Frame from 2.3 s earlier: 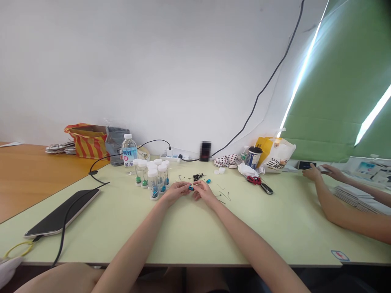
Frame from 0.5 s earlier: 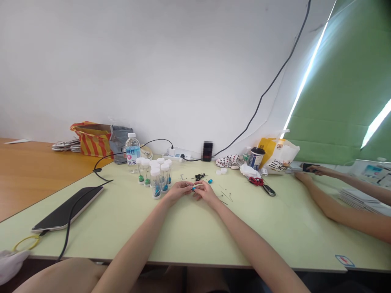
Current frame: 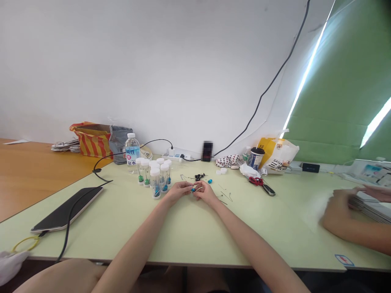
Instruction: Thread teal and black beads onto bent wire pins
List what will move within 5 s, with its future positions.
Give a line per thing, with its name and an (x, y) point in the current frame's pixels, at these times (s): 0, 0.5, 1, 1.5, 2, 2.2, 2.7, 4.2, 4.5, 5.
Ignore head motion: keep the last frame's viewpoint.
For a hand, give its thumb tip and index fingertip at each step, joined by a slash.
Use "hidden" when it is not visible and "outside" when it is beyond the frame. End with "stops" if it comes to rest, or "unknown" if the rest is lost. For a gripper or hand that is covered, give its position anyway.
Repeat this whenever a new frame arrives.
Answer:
right hand: (194, 193)/(195, 185) (193, 194)/(194, 186) (194, 190)/(194, 185) (193, 190)/(195, 184) (226, 179)/(224, 178) (228, 182)/(226, 182) (225, 184)/(223, 184) (224, 181)/(223, 181) (211, 171)/(210, 174) (208, 175)/(207, 177)

